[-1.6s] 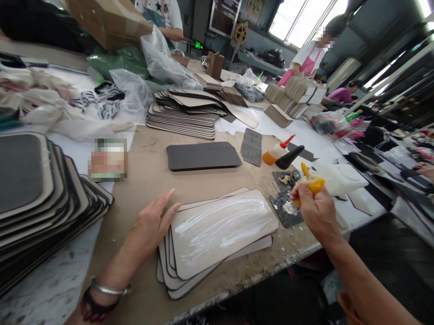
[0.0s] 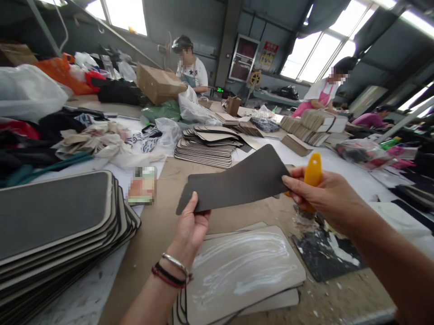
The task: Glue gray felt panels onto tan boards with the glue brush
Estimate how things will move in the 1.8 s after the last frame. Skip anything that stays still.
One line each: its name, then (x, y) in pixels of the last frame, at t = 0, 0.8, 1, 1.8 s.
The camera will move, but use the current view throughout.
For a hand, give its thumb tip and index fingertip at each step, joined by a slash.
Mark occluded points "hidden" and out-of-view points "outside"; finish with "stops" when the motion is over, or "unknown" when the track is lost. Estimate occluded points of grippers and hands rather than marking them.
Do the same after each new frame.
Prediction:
yellow-handled glue brush: (310, 185) (304, 263) (302, 260) (301, 258)
gray felt panel: (235, 184) (242, 266) (244, 267) (241, 273)
left hand: (197, 194)/(198, 190) (190, 284)/(180, 309) (190, 287)/(182, 307) (198, 284)/(182, 306)
right hand: (280, 181)/(286, 179) (292, 263)/(290, 262) (292, 261)/(291, 261) (298, 262)/(295, 266)

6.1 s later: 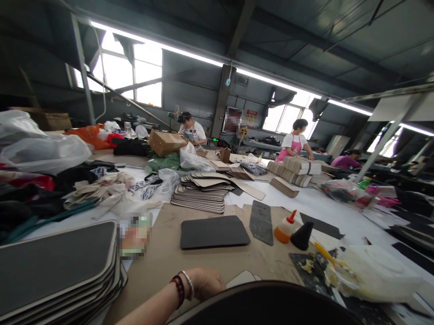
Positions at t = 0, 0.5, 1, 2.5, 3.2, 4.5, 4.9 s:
left hand: (232, 290)/(225, 299) (241, 302)/(228, 318) outside/(191, 311) outside outside outside outside

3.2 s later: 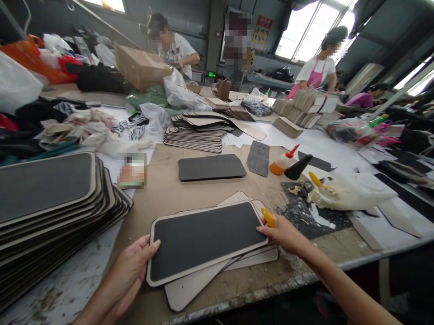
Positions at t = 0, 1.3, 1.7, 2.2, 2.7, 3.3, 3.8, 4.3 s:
yellow-handled glue brush: (270, 220) (267, 219) (268, 218) (267, 220) (275, 215) (269, 222) (243, 196) (200, 156)
gray felt panel: (209, 239) (208, 238) (212, 234) (208, 239) (213, 235) (210, 239) (211, 244) (14, 189)
tan board with rounded corners: (209, 241) (208, 240) (212, 236) (208, 241) (213, 237) (211, 240) (212, 245) (18, 192)
left hand: (168, 245)/(168, 233) (168, 244)/(168, 234) (159, 234)/(165, 233) (166, 242)/(167, 237) (165, 244)/(167, 234) (163, 247)/(164, 240) (158, 248)/(161, 243) unknown

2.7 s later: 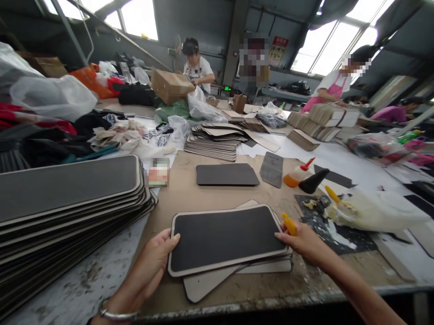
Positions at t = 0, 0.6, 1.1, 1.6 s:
yellow-handled glue brush: (290, 227) (284, 233) (259, 203) (224, 164)
gray felt panel: (229, 237) (226, 241) (229, 243) (109, 178)
tan board with rounded corners: (229, 239) (226, 243) (229, 244) (110, 180)
left hand: (190, 236)/(189, 230) (186, 240)/(187, 235) (183, 240)/(185, 237) outside
right hand: (277, 234)/(281, 234) (273, 241)/(278, 242) unknown

